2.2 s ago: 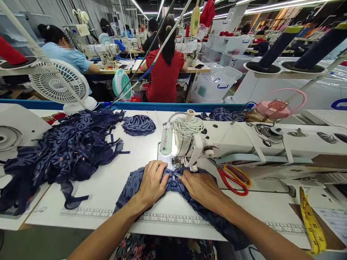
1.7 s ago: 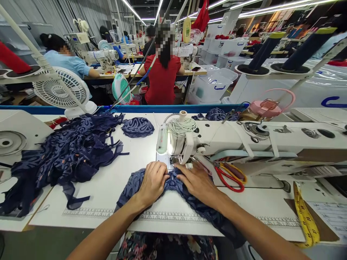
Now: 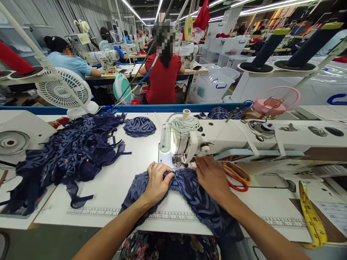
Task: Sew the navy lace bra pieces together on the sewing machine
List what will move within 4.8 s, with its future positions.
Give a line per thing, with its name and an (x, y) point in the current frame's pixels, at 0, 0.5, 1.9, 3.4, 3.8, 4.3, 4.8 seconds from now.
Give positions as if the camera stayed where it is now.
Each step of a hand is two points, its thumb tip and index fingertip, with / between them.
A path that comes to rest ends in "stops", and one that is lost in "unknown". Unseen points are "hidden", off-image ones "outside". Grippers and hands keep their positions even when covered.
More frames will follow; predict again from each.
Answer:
pink-handled thread snips: (202, 163) (189, 174) (187, 174) (210, 168) stops
left hand: (171, 173)/(172, 175) (171, 172)/(172, 174) (168, 172)/(172, 175) (178, 191)/(176, 176) (175, 187)/(174, 174) (177, 190)/(177, 178) (177, 193)/(178, 181)
right hand: (196, 164)/(193, 163) (200, 177)/(199, 177) (187, 174)/(195, 185) (182, 181)/(174, 176) (183, 181)/(175, 176) (183, 177)/(172, 171) (184, 176)/(174, 167)

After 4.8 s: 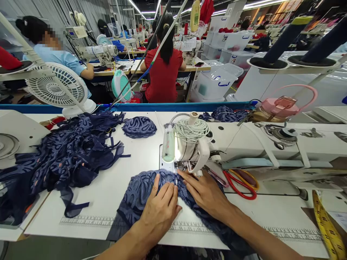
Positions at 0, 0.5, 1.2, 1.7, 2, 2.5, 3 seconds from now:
joined navy lace bra: (177, 183) (180, 185) (181, 188) (180, 189) (180, 189) (180, 188) (183, 191)
left hand: (180, 202)/(180, 188) (180, 196)/(181, 186) (171, 193)/(178, 182) (166, 193)/(180, 188) (174, 201)/(182, 191) (170, 202)/(182, 192) (170, 222)/(178, 208)
right hand: (187, 183)/(177, 173) (189, 196)/(182, 186) (195, 195)/(184, 184) (199, 188)/(180, 180) (200, 185)/(178, 177) (202, 185)/(178, 177) (213, 193)/(191, 180)

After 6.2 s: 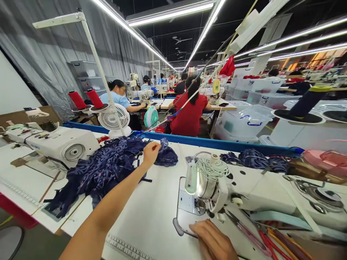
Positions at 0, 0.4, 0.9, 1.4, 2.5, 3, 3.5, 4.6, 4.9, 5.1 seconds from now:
navy lace bra cup piece: (164, 150) (177, 223) (174, 213) (173, 197) (173, 193) stops
left hand: (162, 147)/(161, 148) (186, 237)/(185, 213) (187, 206)/(187, 200) (185, 210)/(193, 211) (179, 206)/(192, 212) (182, 205)/(192, 209) (184, 201)/(190, 201) (205, 249)/outside (199, 217)/(195, 231) (198, 216)/(192, 225)
right hand: (202, 238)/(191, 229) (190, 228)/(185, 229) (194, 229)/(192, 230) (201, 231)/(192, 222) (256, 231)/(247, 226) (255, 214)/(257, 206) (255, 228)/(254, 236) (203, 217)/(201, 221) (201, 223)/(194, 222) (203, 217)/(195, 215)

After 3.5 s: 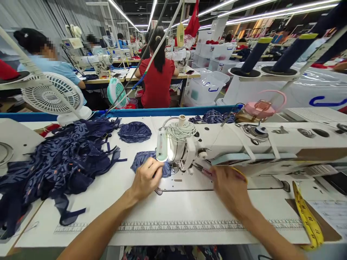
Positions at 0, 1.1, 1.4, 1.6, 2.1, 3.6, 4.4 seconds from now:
left hand: (159, 167)/(164, 166) (179, 198)/(179, 211) (173, 176)/(171, 188) (172, 176)/(168, 184) (167, 174)/(166, 180) (165, 170)/(165, 175) (159, 176)/(169, 175)
right hand: (213, 168)/(213, 173) (176, 175)/(175, 178) (175, 180)/(169, 181) (176, 175)/(170, 175) (175, 177)/(174, 179) (180, 178)/(172, 172) (183, 178)/(172, 173)

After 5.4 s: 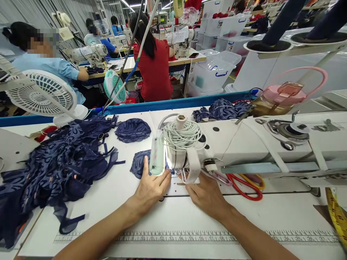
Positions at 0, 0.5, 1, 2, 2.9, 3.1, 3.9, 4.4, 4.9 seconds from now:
navy lace bra cup piece: (147, 165) (147, 160) (147, 160) (147, 161) (147, 162) (147, 162) (149, 183) (158, 199) (162, 221)
right hand: (192, 180)/(184, 183) (191, 179)/(187, 184) (192, 180)/(188, 185) (197, 174)/(189, 174) (197, 176)/(191, 177) (199, 174)/(190, 174) (186, 184)/(178, 179) (166, 209)/(161, 203) (167, 204)/(167, 209)

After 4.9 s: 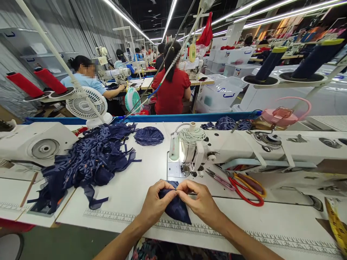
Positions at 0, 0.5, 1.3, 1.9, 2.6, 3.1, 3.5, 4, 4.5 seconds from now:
navy lace bra cup piece: (175, 202) (147, 216) (144, 211) (146, 205) (164, 217) (165, 219) (149, 234) (165, 210) (166, 206)
navy lace bra cup piece: (149, 136) (148, 136) (146, 136) (161, 186) (156, 206) (157, 208) (150, 234) (163, 215) (165, 214)
left hand: (175, 190)/(173, 193) (147, 192)/(146, 198) (144, 188)/(144, 193) (147, 182)/(147, 187) (168, 192)/(167, 196) (165, 192)/(166, 192) (148, 205)/(151, 208) (173, 179)/(174, 184) (175, 177)/(177, 181)
right hand: (179, 190)/(179, 195) (151, 141)/(148, 139) (146, 131)/(149, 128) (162, 183)/(160, 176) (174, 195)/(170, 195) (172, 195)/(170, 199) (160, 216)/(163, 220) (185, 175)/(177, 171) (194, 182)/(195, 188)

